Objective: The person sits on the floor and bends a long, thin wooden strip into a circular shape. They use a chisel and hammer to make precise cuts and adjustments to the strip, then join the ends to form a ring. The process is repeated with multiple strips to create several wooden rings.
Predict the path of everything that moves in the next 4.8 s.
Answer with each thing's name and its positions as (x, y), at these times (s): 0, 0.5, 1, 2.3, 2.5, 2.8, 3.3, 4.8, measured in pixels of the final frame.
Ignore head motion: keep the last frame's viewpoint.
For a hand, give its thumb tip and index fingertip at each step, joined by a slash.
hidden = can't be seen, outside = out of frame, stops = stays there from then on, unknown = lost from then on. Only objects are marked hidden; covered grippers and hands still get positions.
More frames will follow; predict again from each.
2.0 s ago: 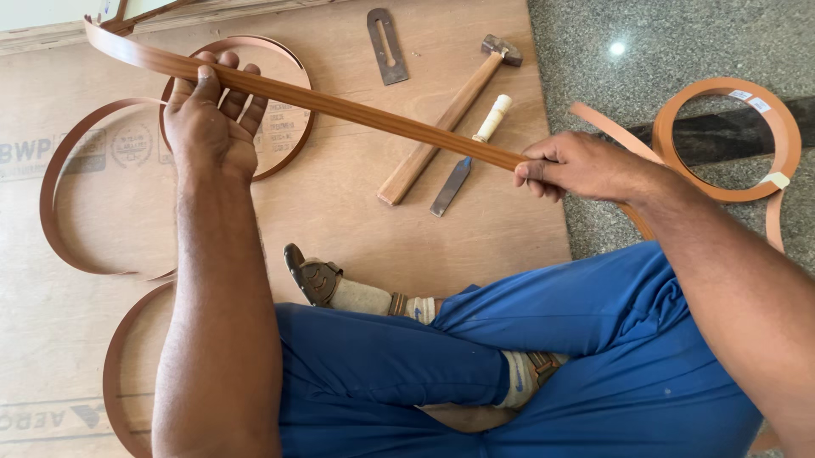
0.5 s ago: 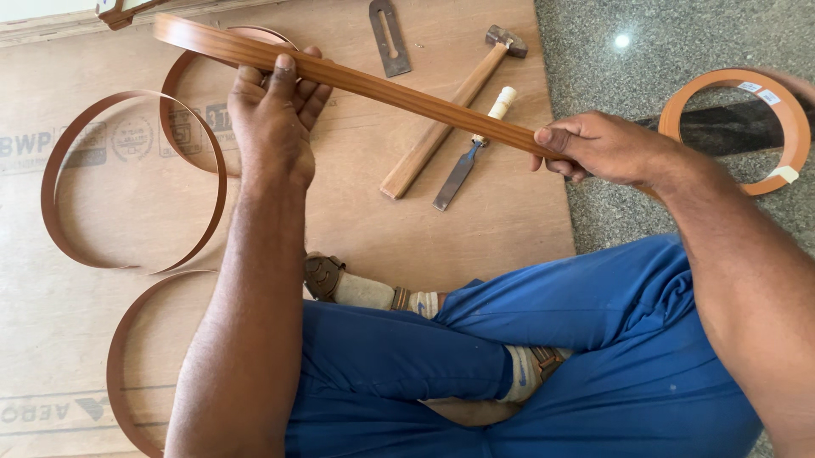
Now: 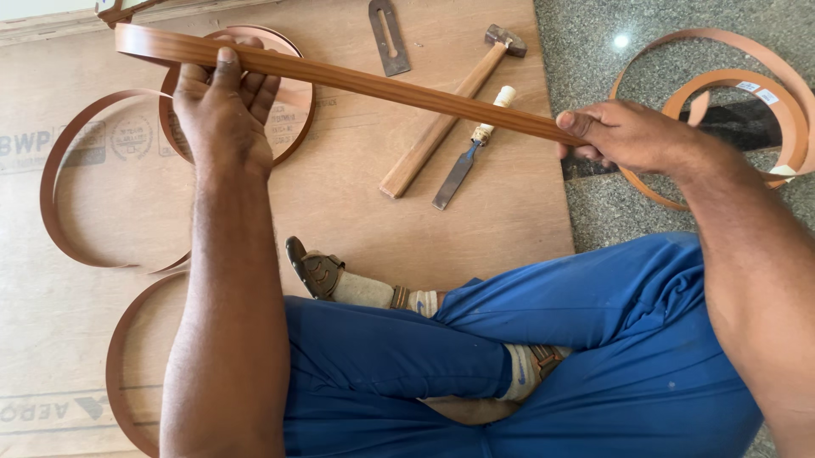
long thin wood-grain strip: (414, 95) (398, 95) (391, 98) (375, 97) (371, 106) (360, 140) (346, 188) (405, 230)
left hand: (222, 50)/(227, 39) (200, 56)/(207, 47) (153, 57)/(149, 48) (119, 78)/(115, 67) (117, 79)/(115, 66) (136, 103)/(129, 81) (53, 164)/(42, 154) (188, 248)/(150, 255)
right hand: (560, 117)/(566, 158) (535, 132)/(536, 135) (563, 133)/(558, 152) (536, 138)/(535, 132) (526, 148)/(532, 148) (523, 170)/(536, 181) (585, 199)/(586, 204) unknown

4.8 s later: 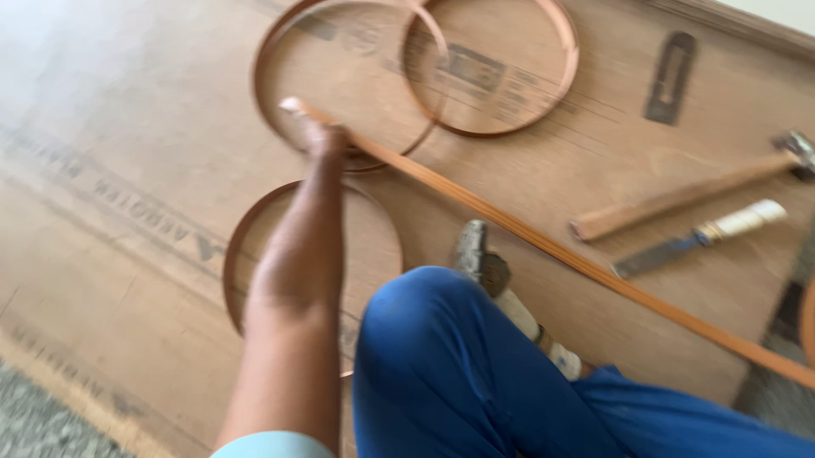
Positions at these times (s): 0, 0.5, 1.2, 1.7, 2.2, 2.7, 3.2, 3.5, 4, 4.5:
long thin wood-grain strip: (535, 237) (556, 216) (643, 243) (634, 226) (621, 229) (608, 236) stops
left hand: (329, 138)/(292, 124) (411, 83)/(400, 55) (636, 232)/(622, 237) (600, 208)/(581, 214) (578, 208)/(565, 214) (571, 217)/(557, 214) (575, 217)/(557, 219) (575, 217)/(557, 219) (575, 219)/(558, 204) (575, 218)/(558, 205)

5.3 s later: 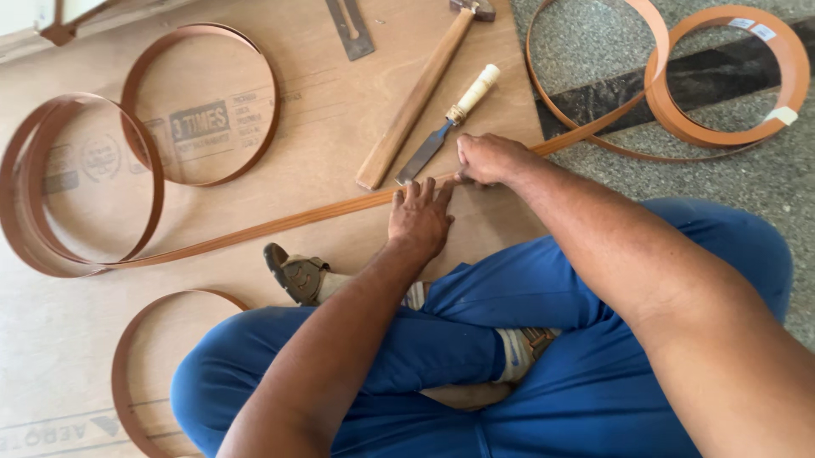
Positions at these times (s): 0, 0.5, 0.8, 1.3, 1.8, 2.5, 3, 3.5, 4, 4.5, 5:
long thin wood-grain strip: (407, 192) (390, 200) (386, 202) (391, 196) (387, 197) (384, 195) (381, 196) (379, 196) (380, 196) (416, 189) (416, 189)
white-handled chisel: (447, 126) (447, 126) (442, 123) (531, 59) (484, 129) (460, 143) (445, 157) (438, 161) (440, 161) (452, 159) (453, 152)
left hand: (450, 221)/(448, 180) (447, 209)/(450, 182) (449, 210)/(452, 182) (449, 204)/(451, 177) (449, 204)/(451, 176) (449, 204)/(452, 175) (450, 204)/(452, 173) (450, 204)/(452, 173) (449, 205)/(452, 174) (402, 136)/(393, 109) (418, 144)/(431, 107)
right hand: (456, 178)/(470, 161) (459, 94)/(482, 123) (464, 78)/(469, 87) outside (488, 49)/(513, 35) (485, 122)/(483, 108) (479, 145)/(479, 134) (475, 146)/(476, 136) (473, 148)/(470, 137) stops

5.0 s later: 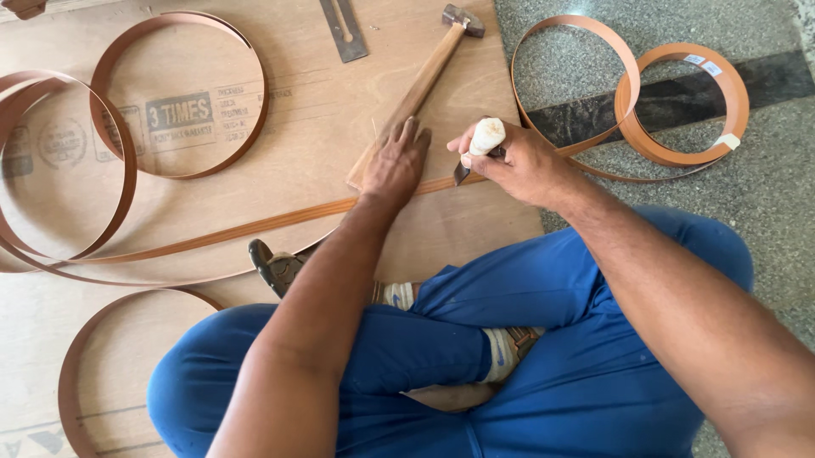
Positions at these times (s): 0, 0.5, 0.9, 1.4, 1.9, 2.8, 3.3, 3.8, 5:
long thin wood-grain strip: (423, 187) (423, 187) (423, 187) (423, 187) (423, 187) (423, 187) (423, 187) (147, 293) (178, 298)
white-handled chisel: (469, 158) (478, 161) (496, 169) (496, 171) (504, 172) (526, 144) (531, 84) (404, 113) (380, 111)
wooden-handled hammer: (415, 97) (417, 82) (435, 21) (469, 220) (483, 221) (427, 114) (422, 107) (419, 126) (419, 126)
left hand: (406, 155)/(420, 120) (402, 131)/(373, 111) (371, 128)/(348, 117) (320, 299)/(292, 265) (313, 285)/(277, 251) (389, 170)/(370, 144) (393, 168)/(373, 143) (285, 155)/(271, 139) (388, 116)/(394, 113)
right hand: (467, 160)/(464, 151) (468, 164)/(459, 151) (472, 167)/(462, 155) (469, 172)/(465, 162) (474, 170)/(467, 158) (490, 146)/(492, 135) (526, 72)/(530, 58) (429, 108)/(424, 110) (424, 103)/(420, 102)

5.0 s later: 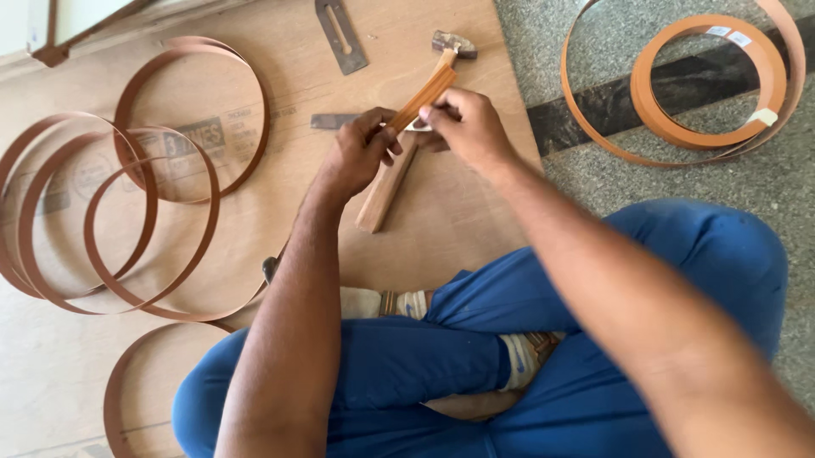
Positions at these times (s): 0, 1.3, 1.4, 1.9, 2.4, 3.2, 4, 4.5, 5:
long thin wood-grain strip: (191, 317) (180, 322) (182, 321) (171, 313) (169, 307) (202, 307) (185, 339) (188, 356) (179, 366)
shorter wood-grain strip: (609, 149) (459, 79) (430, 87) (337, 143) (346, 120) (493, 52) (408, 62) (472, 52) (451, 102)
left hand: (393, 127)/(399, 123) (379, 111)/(378, 110) (378, 111)/(379, 109) (434, 170)/(438, 173) (455, 208)/(461, 205) (470, 216)/(475, 218) (372, 89)/(388, 95) (391, 132)/(407, 135) (500, 268)/(493, 265)
right hand: (425, 111)/(423, 111) (453, 120)/(464, 99) (441, 128)/(443, 100) (480, 188)/(472, 179) (473, 131)/(464, 124) (434, 143)/(427, 111) (405, 164)/(397, 142) (443, 129)/(443, 96) (394, 230)/(395, 234)

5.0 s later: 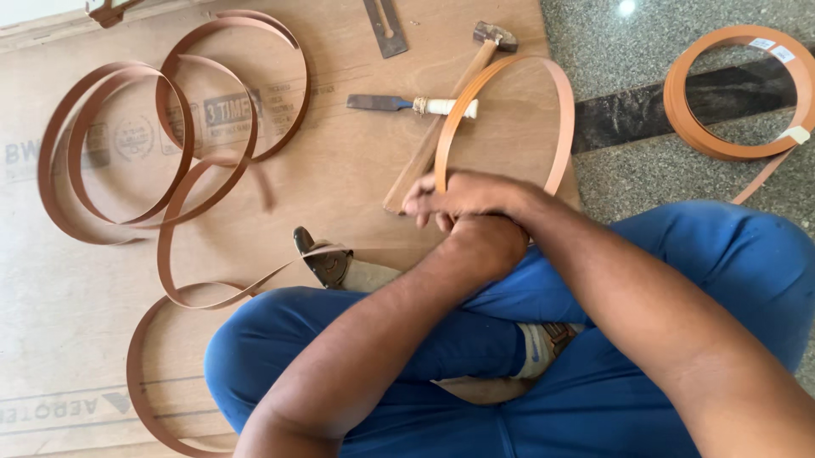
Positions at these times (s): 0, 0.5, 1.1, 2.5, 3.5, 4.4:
long thin wood-grain strip: (204, 304) (202, 272) (389, 282) (402, 248) (411, 242) (410, 245)
shorter wood-grain strip: (490, 70) (472, 52) (404, 65) (322, 173) (317, 167) (319, 166)
left hand: (514, 253)/(507, 251) (499, 226)/(499, 223) (267, 126)/(268, 125) (486, 87)/(461, 47) (476, 83)/(460, 87) (472, 90)/(464, 80)
right hand: (414, 204)/(414, 209) (406, 214)/(402, 215) (398, 185)/(386, 183) (414, 155)/(414, 122) (498, 53)/(491, 48) (507, 56)/(490, 56)

